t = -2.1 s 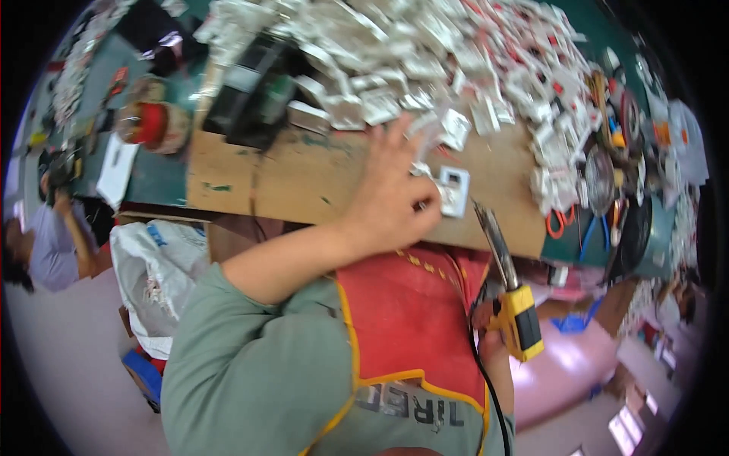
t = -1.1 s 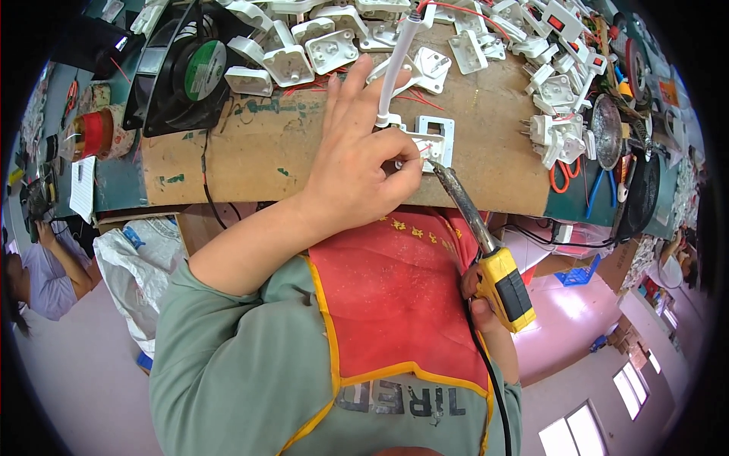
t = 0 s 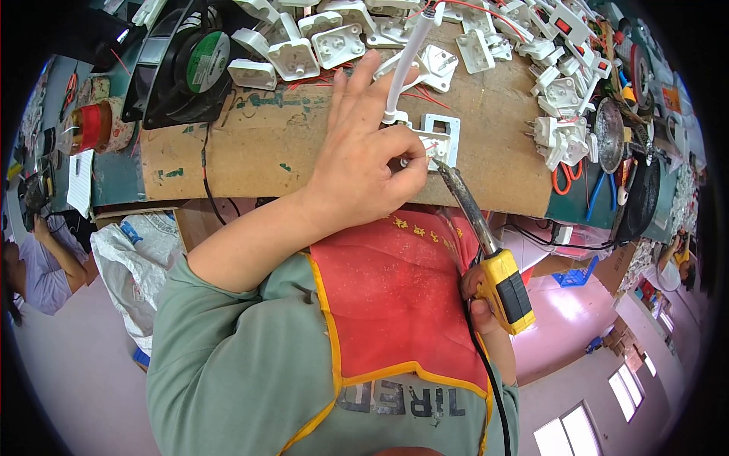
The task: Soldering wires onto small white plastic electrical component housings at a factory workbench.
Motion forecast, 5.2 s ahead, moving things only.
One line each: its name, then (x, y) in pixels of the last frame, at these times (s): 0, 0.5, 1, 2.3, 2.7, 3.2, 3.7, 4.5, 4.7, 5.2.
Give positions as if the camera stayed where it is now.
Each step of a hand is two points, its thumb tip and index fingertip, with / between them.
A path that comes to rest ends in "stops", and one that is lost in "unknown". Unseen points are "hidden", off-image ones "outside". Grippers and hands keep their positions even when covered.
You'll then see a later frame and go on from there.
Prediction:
yellow soldering gun: (501, 279) (543, 280) (623, 230) (628, 221) (618, 242) (605, 222) (600, 162) (619, 176) (615, 187) (610, 179)
white housing assembly with tube: hidden (400, 121) (389, 121) (390, 116) (387, 115) (391, 122) (372, 116) hidden hidden hidden
right hand: (467, 301)/(471, 291) (510, 306)/(520, 257) (607, 229)/(607, 214) (610, 228)/(609, 208) (598, 257)/(597, 215) (584, 248)/(581, 193) (593, 187)/(576, 145) (611, 189)/(593, 162) (607, 197)/(586, 181) (603, 199)/(591, 162)

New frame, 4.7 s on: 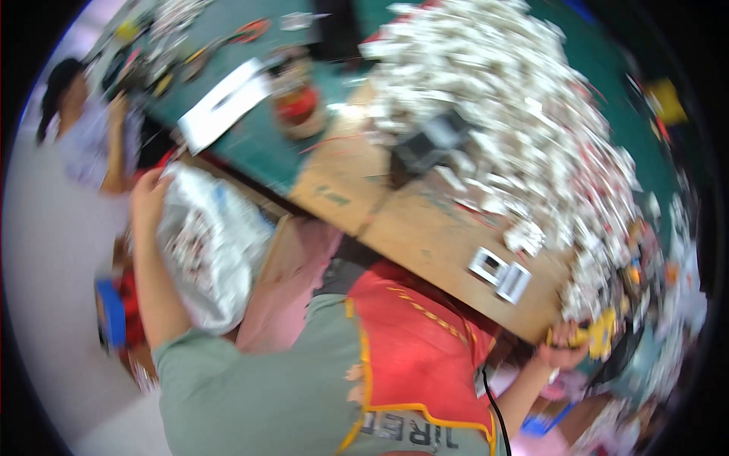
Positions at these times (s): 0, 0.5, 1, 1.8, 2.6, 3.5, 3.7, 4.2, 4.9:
white square plug housing: hidden hidden hidden (495, 263) (508, 277) stops
left hand: (168, 179)/(162, 176) (467, 257)/(483, 243) (540, 241)/(547, 236) (493, 254)/(500, 249) (499, 271)/(510, 269) (585, 281)/(581, 269) (584, 273)/(578, 261) (595, 234)/(592, 225) (590, 250)/(590, 243)
right hand: (592, 338)/(581, 325) (590, 337)/(589, 312) (586, 337)/(586, 311) (591, 338)/(589, 310) (587, 339)/(582, 307) (589, 348)/(592, 323) unknown

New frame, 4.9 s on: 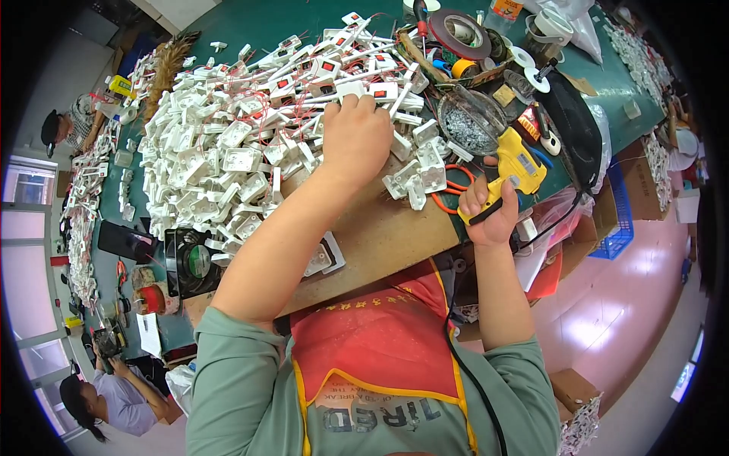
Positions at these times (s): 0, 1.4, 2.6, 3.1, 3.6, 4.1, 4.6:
yellow soldering gun: (517, 160) (519, 160) (457, 208) (458, 223) (444, 259) (441, 268) (438, 264)
white switch housing with tube and red wires: (353, 91) (269, 257) (274, 255) stops
left hand: (387, 128)/(377, 125) (239, 215)/(240, 208) (299, 295)/(289, 290) (294, 276)/(293, 274) (311, 277)/(314, 260) (314, 272)/(316, 259) (319, 276)/(318, 260)
right hand: (512, 180)/(486, 158) (521, 181)/(495, 156) (461, 244)/(429, 208) (458, 265)/(431, 223) (440, 307)/(418, 259) (437, 314)/(423, 276) (431, 306)/(423, 276)

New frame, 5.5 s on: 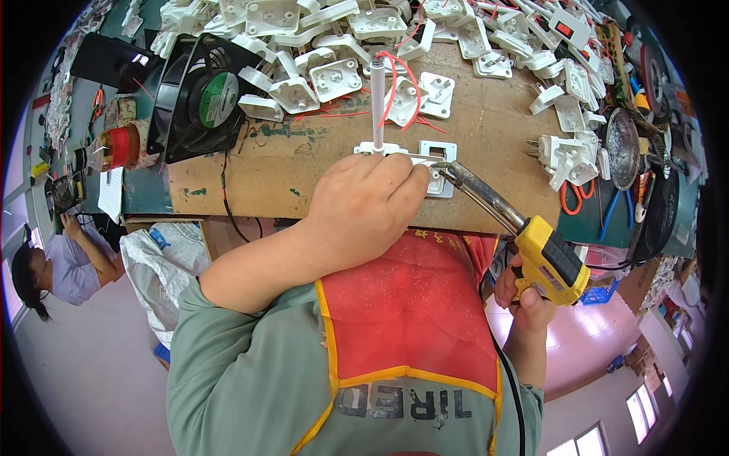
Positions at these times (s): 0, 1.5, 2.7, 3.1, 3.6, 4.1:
yellow soldering gun: (547, 254) (544, 254) (640, 252) (594, 242) (574, 211) (571, 211)
right hand: (528, 298)/(516, 260) (526, 299)/(512, 251) (618, 257)/(622, 232) (575, 275)/(565, 213) (551, 249)/(533, 187) (552, 247)/(535, 191)

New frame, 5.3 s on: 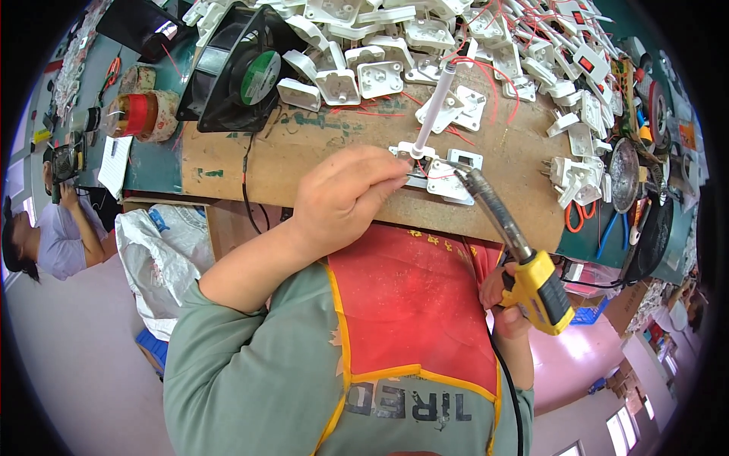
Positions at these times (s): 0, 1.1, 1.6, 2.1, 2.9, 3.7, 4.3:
yellow soldering gun: (535, 285) (516, 283) (516, 283) (529, 289) (576, 272) (604, 234) (594, 226)
left hand: (395, 179)/(404, 165) (399, 182)/(406, 173) (400, 185)/(409, 175) (400, 185)/(409, 176) (398, 183)/(407, 175) (391, 160)/(383, 132) (389, 142)/(386, 124)
right hand: (510, 320)/(503, 266) (485, 314)/(487, 284) (483, 315)/(489, 285) (499, 324)/(497, 262) (547, 305)/(545, 245) (596, 259)/(584, 213) (582, 248)/(568, 208)

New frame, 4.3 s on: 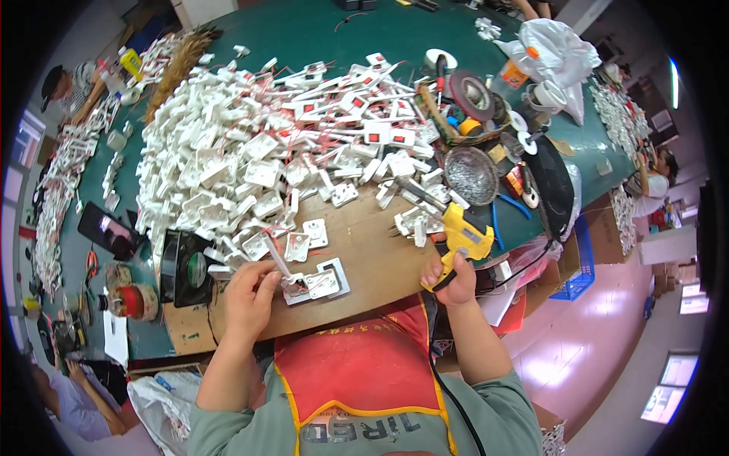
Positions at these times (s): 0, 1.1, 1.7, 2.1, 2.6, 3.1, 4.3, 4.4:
yellow soldering gun: (464, 233) (476, 234) (422, 322) (418, 319) (418, 316) (423, 320) (460, 290) (459, 290)
left hand: (281, 279)/(276, 268) (270, 292)/(267, 285) (302, 303)/(294, 302) (303, 301)/(297, 300) (302, 302)/(297, 300) (304, 302)/(298, 301) (296, 311)/(286, 302) (292, 314)/(281, 304)
right hand: (462, 255)/(437, 238) (470, 255)/(442, 248) (412, 356)/(407, 337) (406, 352)/(405, 333) (402, 353)/(401, 333) (408, 350)/(410, 340) (448, 325)/(432, 290) (449, 324)/(432, 290)

